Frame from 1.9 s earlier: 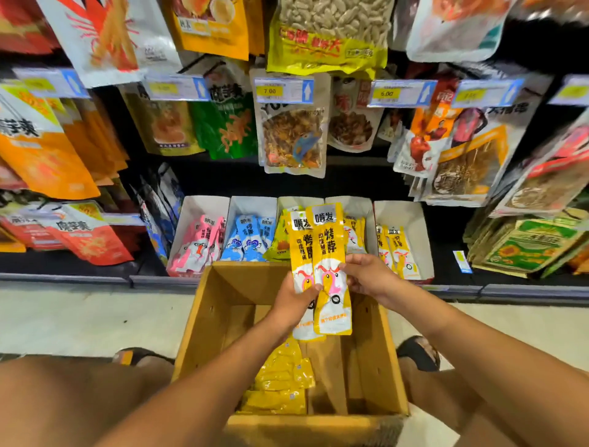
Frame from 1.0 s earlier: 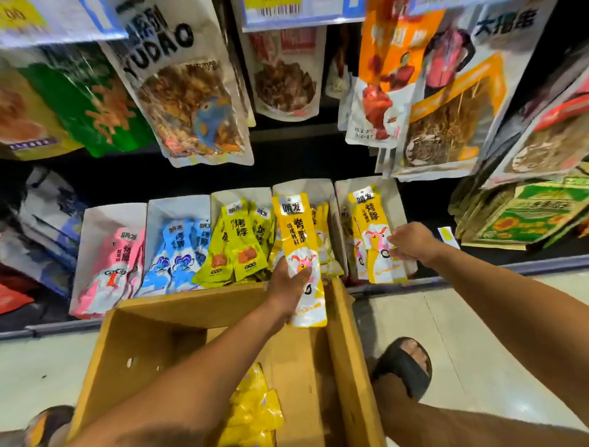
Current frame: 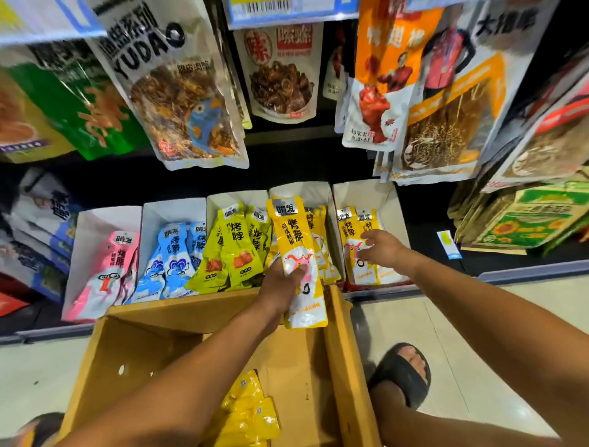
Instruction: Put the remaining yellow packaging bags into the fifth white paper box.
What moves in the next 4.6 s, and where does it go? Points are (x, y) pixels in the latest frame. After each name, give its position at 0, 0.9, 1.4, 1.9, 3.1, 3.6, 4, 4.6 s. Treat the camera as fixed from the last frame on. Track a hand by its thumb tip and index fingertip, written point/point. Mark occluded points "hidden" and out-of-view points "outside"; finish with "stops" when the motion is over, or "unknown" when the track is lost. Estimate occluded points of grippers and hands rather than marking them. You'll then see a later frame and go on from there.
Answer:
yellow snack bag: (298, 262) (333, 260) (380, 233) (375, 240) stops
left hand: (304, 263)/(305, 254) (320, 269)/(334, 267) (318, 283)/(318, 258) (315, 284)/(313, 260) (188, 395)/(190, 348) outside outside outside
right hand: (356, 256)/(363, 237) (328, 285)/(342, 242) (368, 243)/(381, 223) (373, 256)/(379, 241) (268, 334)/(270, 290) outside/(210, 400) outside outside

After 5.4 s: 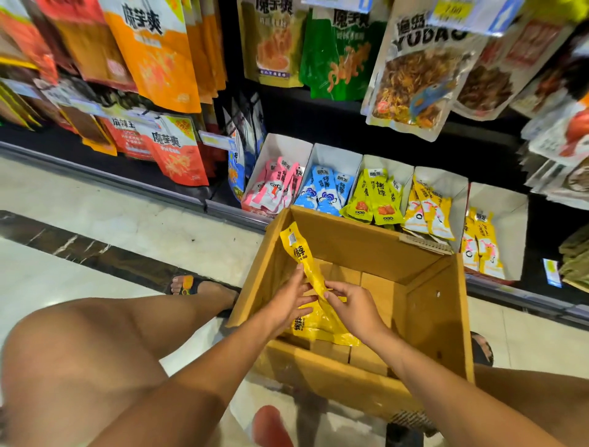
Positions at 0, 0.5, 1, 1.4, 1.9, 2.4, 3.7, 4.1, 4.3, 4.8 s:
yellow snack bag: (313, 275) (284, 270) (261, 265) (261, 262) (263, 262) (264, 263) (385, 242) (433, 241) (430, 243) (429, 231)
yellow snack bag: hidden (318, 324) (318, 324) (318, 324) (319, 339) (329, 317) (416, 238) (484, 239) (511, 240) (490, 234)
left hand: (302, 266)/(316, 272) (293, 260)/(288, 257) (265, 253)/(263, 254) (265, 252)/(261, 257) (266, 251)/(264, 255) (268, 251)/(263, 255) (403, 230)/(399, 220) (438, 231)/(444, 225) (438, 232)/(438, 226) (432, 225)/(434, 221)
right hand: (325, 294)/(320, 284) (329, 297)/(322, 292) (332, 324)/(328, 315) (326, 326)/(321, 314) (321, 336)/(315, 330) (335, 316)/(332, 316) (423, 252)/(430, 232) (495, 250)/(496, 249) (521, 253)/(533, 250) (494, 228)/(491, 241)

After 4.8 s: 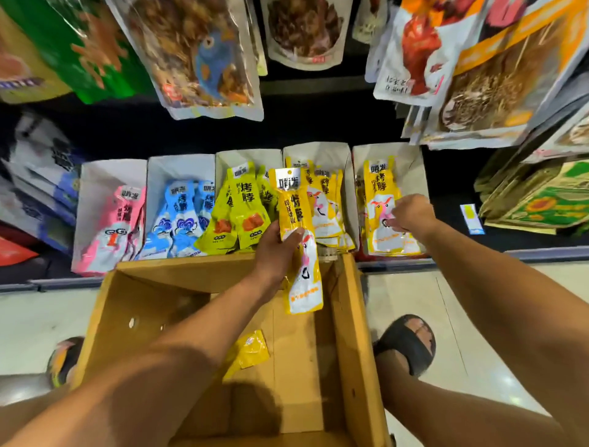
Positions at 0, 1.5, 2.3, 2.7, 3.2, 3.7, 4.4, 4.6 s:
yellow snack bag: (298, 240) (347, 235) (393, 209) (395, 209) stops
yellow snack bag: (386, 207) (369, 210) stops
yellow snack bag: (245, 354) (245, 354) (245, 354) (245, 354) (245, 354) (245, 354) (228, 367) (231, 366)
left hand: (300, 231)/(303, 224) (325, 227)/(327, 219) (314, 250)/(314, 228) (315, 251)/(314, 227) (273, 289)/(275, 254) (127, 361)/(130, 326) (120, 364)/(119, 336) (121, 367)/(120, 336)
right hand: (387, 199)/(390, 215) (330, 259)/(349, 215) (385, 215)/(401, 204) (383, 216)/(398, 206) (354, 240)/(361, 215) (248, 341)/(248, 305) (227, 377)/(215, 353) (231, 372)/(219, 350)

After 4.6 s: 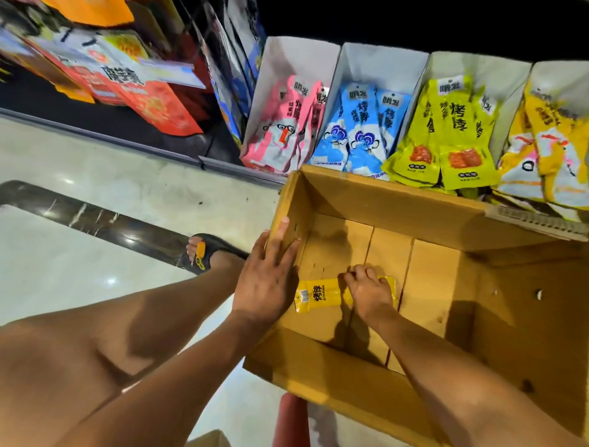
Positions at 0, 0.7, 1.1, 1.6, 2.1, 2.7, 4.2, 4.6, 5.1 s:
yellow snack bag: (345, 292) (384, 274) (459, 230) outside outside outside outside stops
left hand: (298, 268)/(296, 239) (302, 268)/(298, 245) (453, 242)/(452, 232) outside outside outside (574, 185)/(567, 146) (551, 195)/(566, 147) (534, 196)/(546, 144)
right hand: (360, 302)/(350, 277) (388, 302)/(403, 273) (475, 273)/(506, 239) outside outside outside (580, 182)/(564, 172) (554, 184)/(565, 179) (577, 184)/outside

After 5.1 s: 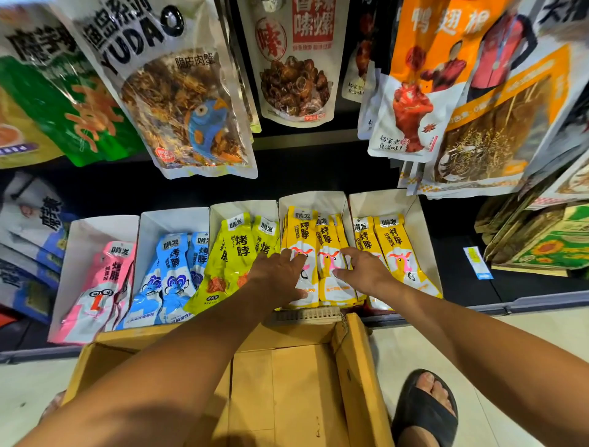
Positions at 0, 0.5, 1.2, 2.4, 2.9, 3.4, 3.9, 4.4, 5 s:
green snack bag: (239, 255) (239, 255) (239, 255) (239, 255) (239, 255) (239, 255) (244, 260) (256, 260) (259, 259)
left hand: (307, 292)/(302, 250) (306, 292)/(302, 248) (307, 293)/(301, 247) (312, 294)/(304, 253) (309, 288)/(307, 250) (232, 273)/(235, 250) (216, 302)/(223, 272) (221, 302)/(226, 268) (216, 300)/(223, 266)
right hand: (334, 271)/(343, 251) (332, 283)/(335, 255) (338, 289)/(333, 256) (337, 289)/(331, 252) (335, 287)/(332, 254) (291, 269)/(287, 236) (239, 286)/(250, 268) (247, 293)/(248, 265) (247, 287)/(249, 259)

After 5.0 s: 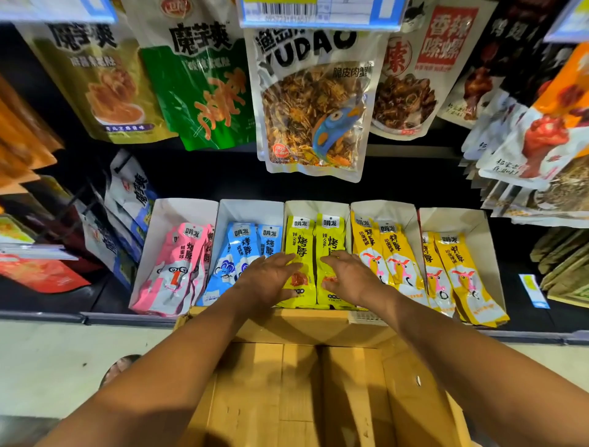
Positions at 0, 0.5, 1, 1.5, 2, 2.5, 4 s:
blue snack bag: (245, 255) (245, 255) (247, 262) (258, 263) (252, 259) stops
pink snack bag: (177, 267) (177, 267) (177, 267) (177, 267) (177, 267) (165, 266) (164, 261)
left hand: (295, 291)/(300, 260) (223, 281)/(231, 248) (214, 301)/(226, 265) (216, 301)/(228, 270) (181, 285)/(187, 258) (156, 289)/(155, 265) (164, 293)/(167, 267)
right hand: (324, 282)/(323, 256) (274, 277)/(270, 246) (242, 292)/(238, 262) (247, 290)/(250, 256) (224, 275)/(226, 244) (183, 290)/(183, 268) (176, 298)/(187, 265)

